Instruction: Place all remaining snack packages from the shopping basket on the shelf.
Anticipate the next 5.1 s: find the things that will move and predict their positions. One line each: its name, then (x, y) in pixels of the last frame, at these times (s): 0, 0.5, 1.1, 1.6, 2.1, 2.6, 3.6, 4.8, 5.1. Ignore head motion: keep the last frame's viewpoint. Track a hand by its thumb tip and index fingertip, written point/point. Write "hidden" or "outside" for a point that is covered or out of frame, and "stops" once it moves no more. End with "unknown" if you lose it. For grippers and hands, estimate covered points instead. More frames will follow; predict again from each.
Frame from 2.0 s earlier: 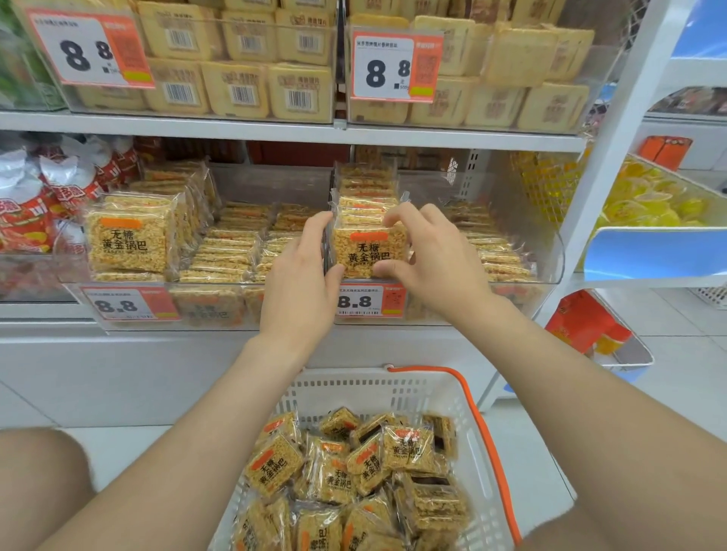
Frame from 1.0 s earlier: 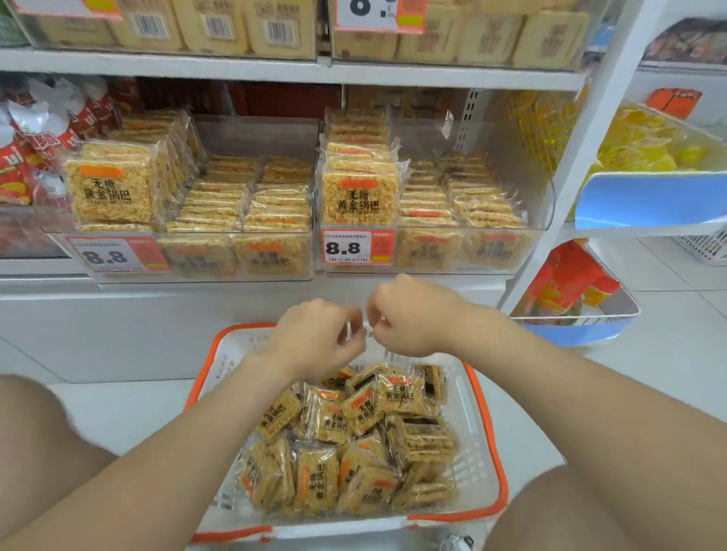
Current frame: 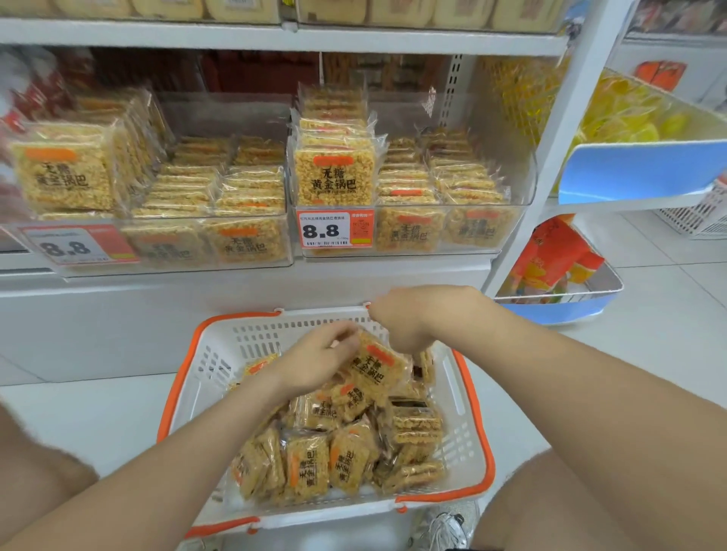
rice cracker packet with orange label: (375, 364) (337, 231) (427, 124) (413, 108) (394, 109) stops
rice cracker packet with orange label: hidden hidden hidden hidden hidden hidden (397, 408) (369, 455) (322, 358)
left hand: (359, 338)/(367, 347) (290, 211)/(306, 208) (355, 171)/(352, 122) (351, 113)/(342, 128) (344, 128)/(337, 135) (344, 127)/(338, 135) (360, 282)/(343, 287) (325, 381)/(308, 389) (292, 324)/(318, 307)
right hand: (399, 329)/(393, 332) (365, 201)/(364, 183) (473, 120)/(475, 100) (433, 117)/(465, 92) (408, 124)/(419, 113) (403, 124)/(411, 110) (394, 287)/(410, 303) (373, 438)/(365, 439) (351, 352)/(347, 322)

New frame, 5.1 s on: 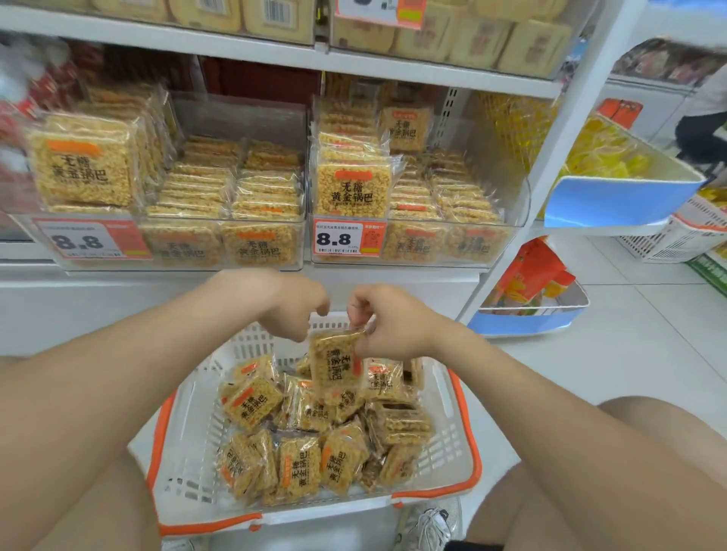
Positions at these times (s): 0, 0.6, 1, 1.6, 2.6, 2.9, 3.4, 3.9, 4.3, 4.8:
rice cracker packet with orange label: (337, 360) (372, 209) (378, 174) (425, 142) (412, 132) (400, 131) stops
left hand: (303, 327)/(325, 312) (351, 196)/(351, 206) (344, 168)/(349, 172) (370, 166)/(365, 159) (370, 168)/(365, 159) (371, 168)/(366, 159) (374, 168)/(368, 152) (407, 236)/(377, 252) (381, 367)/(372, 377) (383, 428)/(407, 408)
right hand: (360, 355)/(358, 326) (398, 175)/(393, 157) (404, 165)/(412, 160) (441, 147)/(462, 138) (435, 145)/(443, 138) (420, 145)/(438, 124) (422, 154)/(431, 142) (422, 200)/(425, 208) (434, 353)/(436, 363) (403, 339)/(390, 338)

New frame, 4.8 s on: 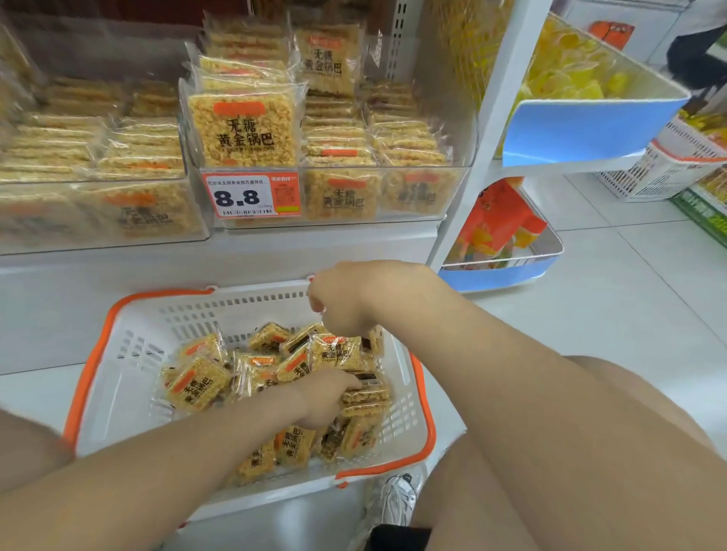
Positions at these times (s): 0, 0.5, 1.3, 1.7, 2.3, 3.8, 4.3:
rice cracker packet with orange label: (363, 394) (361, 400) (311, 260) (291, 149) (352, 66) (325, 64) (325, 64)
left hand: (334, 403)/(363, 378) (350, 402)/(344, 404) (272, 236)/(282, 238) (225, 113)/(241, 122) (266, 132)/(251, 64) (301, 220)/(295, 225) (330, 395)/(335, 408)
right hand: (334, 310)/(324, 309) (334, 297)/(326, 297) (342, 227)/(315, 225) (330, 140)/(315, 129) (380, 79)/(397, 52) (346, 172)/(343, 193) (353, 290)/(344, 296)

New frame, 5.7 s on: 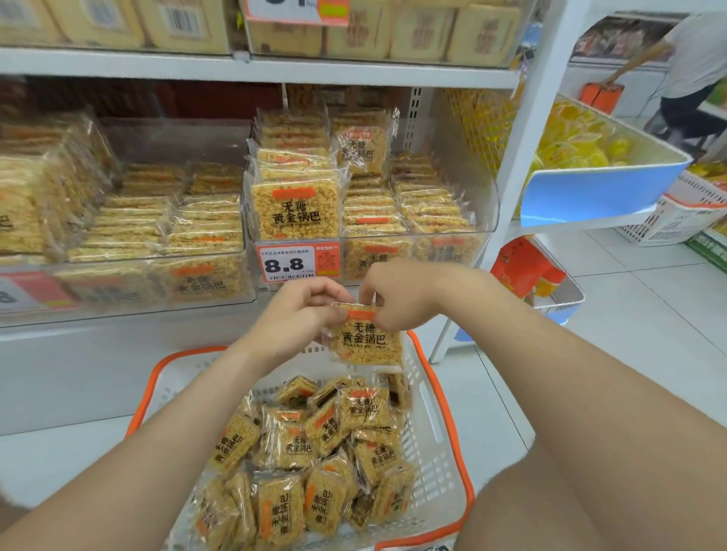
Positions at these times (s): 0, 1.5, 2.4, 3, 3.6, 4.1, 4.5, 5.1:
rice cracker packet with orange label: (365, 335) (359, 152) (358, 150) (364, 152) stops
rice cracker packet with orange label: (365, 407) (365, 407) (365, 407) (365, 407) (371, 405) (369, 420) (379, 369) (357, 330)
left hand: (343, 312)/(351, 306) (307, 211)/(299, 168) (306, 212)/(296, 165) (347, 291)/(346, 284) (342, 414)/(369, 381) (349, 420)/(354, 404) (361, 347)/(367, 346) (350, 289)/(355, 278)
right hand: (380, 315)/(380, 315) (366, 168)/(375, 153) (362, 164)/(378, 142) (384, 225)/(373, 248) (386, 344)/(377, 346) (373, 341)/(376, 345) (404, 332)/(386, 325) (385, 307)/(375, 312)

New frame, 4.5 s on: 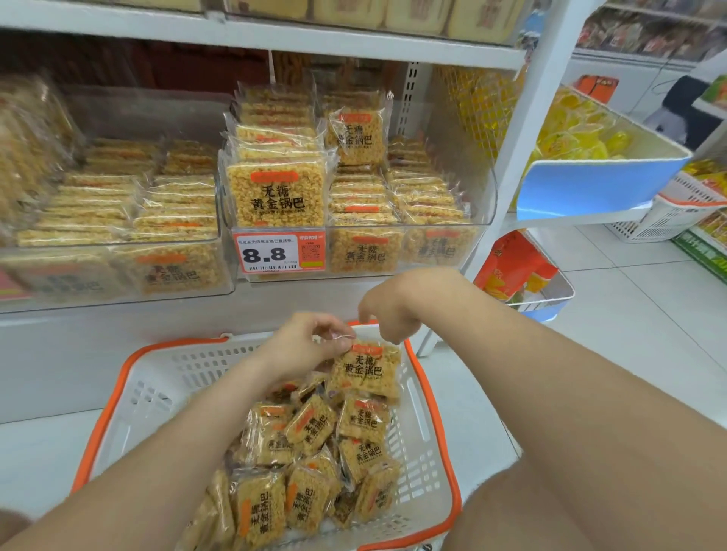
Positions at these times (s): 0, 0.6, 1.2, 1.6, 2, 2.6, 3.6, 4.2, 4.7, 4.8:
rice cracker packet with orange label: (366, 366) (342, 327) (390, 134) (357, 140) (350, 137) (356, 143) stops
rice cracker packet with orange label: (310, 423) (310, 423) (310, 423) (310, 423) (310, 423) (310, 423) (320, 425) (335, 356) (328, 321) (330, 300)
left hand: (347, 342)/(353, 341) (335, 283)/(341, 271) (288, 201)/(265, 150) (298, 220)/(272, 151) (296, 221)/(273, 152) (296, 226)/(297, 209) (316, 433)/(339, 394) (339, 340)/(345, 330) (307, 304)/(332, 290) (311, 278)/(328, 263)
right hand: (392, 327)/(374, 319) (372, 302)/(363, 308) (412, 133)/(406, 128) (384, 154)/(376, 117) (367, 168)/(363, 127) (384, 167)/(360, 180) (374, 343)/(364, 341) (356, 339)/(362, 319) (348, 308)/(347, 308) (350, 279)/(341, 283)

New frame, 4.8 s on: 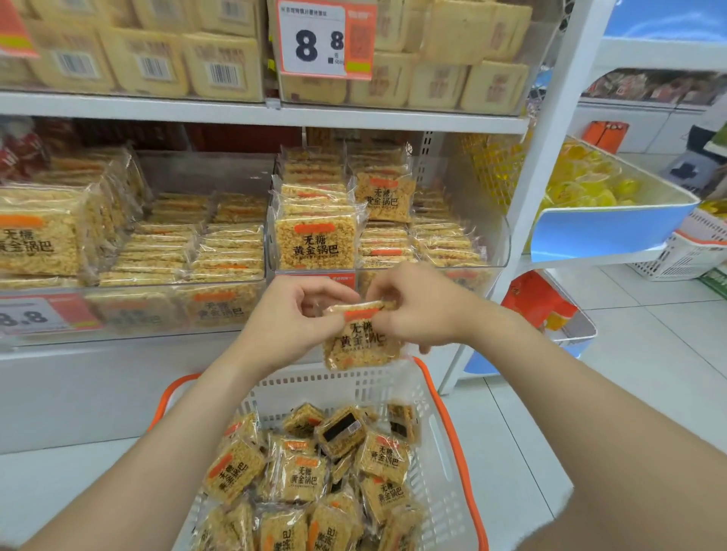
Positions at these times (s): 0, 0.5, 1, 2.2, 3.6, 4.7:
rice cracker packet with orange label: (360, 335) (415, 187) (382, 208) stops
rice cracker packet with orange label: (341, 431) (341, 431) (341, 431) (357, 424) (356, 368) (354, 275)
left hand: (343, 315)/(359, 302) (331, 257)/(311, 207) (333, 258)/(315, 212) (354, 419)/(349, 425) (330, 342)/(340, 359) (319, 265)/(312, 256)
right hand: (377, 316)/(370, 320) (448, 189)/(443, 186) (401, 194)/(409, 172) (413, 374)/(420, 385) (370, 380)/(369, 352) (388, 251)/(369, 235)

